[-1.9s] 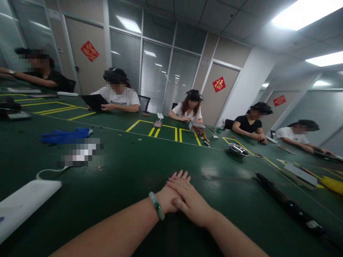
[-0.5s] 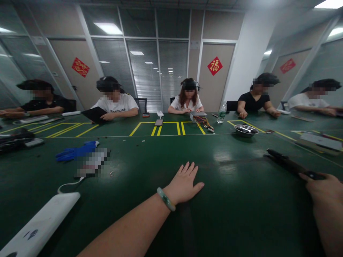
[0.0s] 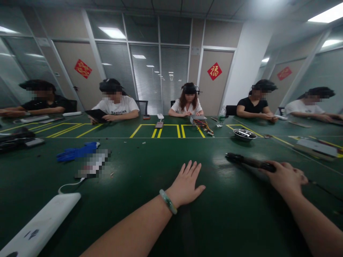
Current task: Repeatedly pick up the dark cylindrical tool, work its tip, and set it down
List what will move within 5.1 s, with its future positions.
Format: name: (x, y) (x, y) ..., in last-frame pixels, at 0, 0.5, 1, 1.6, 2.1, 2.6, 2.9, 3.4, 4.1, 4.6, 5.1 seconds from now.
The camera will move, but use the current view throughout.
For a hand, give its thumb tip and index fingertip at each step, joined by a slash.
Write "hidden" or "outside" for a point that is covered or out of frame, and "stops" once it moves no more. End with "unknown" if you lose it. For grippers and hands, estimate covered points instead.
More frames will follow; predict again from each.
dark cylindrical electric screwdriver with short cord: (253, 163) (177, 174) (177, 174) (172, 176) (172, 177) (174, 177) (174, 178) (172, 178) stops
left hand: (206, 187)/(202, 165) (198, 182)/(203, 159) (201, 179)/(206, 167) (200, 181)/(201, 175) (201, 183)/(201, 181) stops
right hand: (264, 167)/(268, 162) (196, 177)/(193, 162) (227, 182)/(226, 184) (211, 179)/(208, 179) (214, 178)/(211, 177) (213, 180)/(210, 180) (212, 181)/(210, 181) (209, 182)/(207, 182) (207, 180)/(206, 183) (208, 181)/(206, 182) (208, 179)/(204, 179)

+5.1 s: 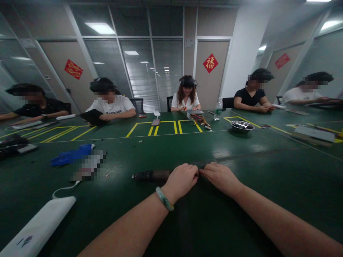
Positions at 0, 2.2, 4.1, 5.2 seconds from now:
dark cylindrical electric screwdriver with short cord: (165, 175) (295, 171) (292, 166) (174, 174)
left hand: (198, 178)/(197, 176) (203, 185)/(202, 167) unknown
right hand: (204, 174)/(200, 174) (251, 165)/(251, 155) (284, 168)/(296, 166) (211, 176)/(208, 165)

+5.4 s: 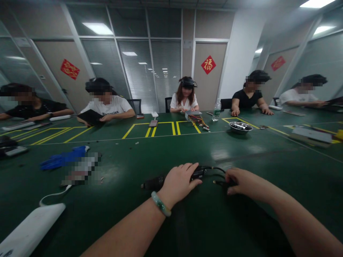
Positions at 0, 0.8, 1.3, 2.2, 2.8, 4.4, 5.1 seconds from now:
dark cylindrical electric screwdriver with short cord: (170, 180) (163, 176) (163, 176) (164, 175) (163, 176) hidden (290, 173)
left hand: (203, 182)/(200, 164) (185, 186)/(190, 172) (194, 181)/(195, 174) (197, 177)/(196, 174) (197, 179)/(196, 176) (200, 185)/(199, 168) unknown
right hand: (230, 190)/(229, 183) (212, 176)/(208, 175) (210, 177)/(207, 178) (204, 177)/(201, 177) (203, 177)/(201, 178) unknown

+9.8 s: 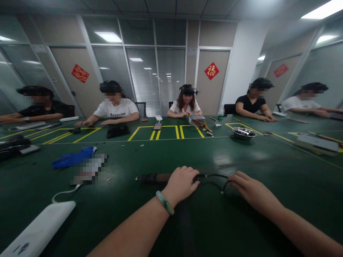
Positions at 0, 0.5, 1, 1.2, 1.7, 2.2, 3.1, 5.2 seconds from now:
dark cylindrical electric screwdriver with short cord: (167, 178) (164, 177) (167, 176) (167, 176) (167, 177) (166, 177) (166, 176) (287, 173)
left hand: (200, 183)/(200, 176) (196, 180)/(195, 174) (193, 180)/(193, 176) (195, 179)/(194, 176) (196, 178)/(196, 176) (196, 178)/(196, 176) (196, 178)/(197, 175) (201, 189)/(200, 171)
right hand: (232, 184)/(227, 181) (210, 170)/(207, 171) (207, 173)/(203, 172) (205, 176)/(202, 175) (203, 178)/(200, 178) stops

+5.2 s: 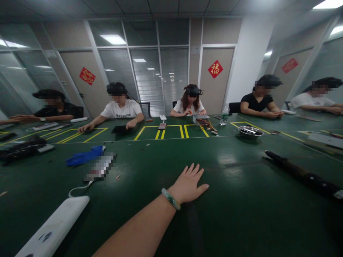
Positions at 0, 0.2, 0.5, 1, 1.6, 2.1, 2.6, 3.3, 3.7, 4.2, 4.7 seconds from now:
dark cylindrical electric screwdriver with short cord: (302, 174) (302, 174) (302, 174) (302, 174) (302, 174) (302, 174) (281, 163) (183, 170) (184, 171) (178, 175) (176, 176)
left hand: (208, 187)/(206, 169) (208, 187)/(206, 169) (203, 192)/(208, 175) (204, 194)/(208, 176) (204, 192)/(208, 175) (209, 186)/(206, 169) (208, 186)/(206, 169) (213, 183)/(211, 161) (212, 185)/(212, 168) (207, 184)/(204, 172) (206, 184)/(205, 176)

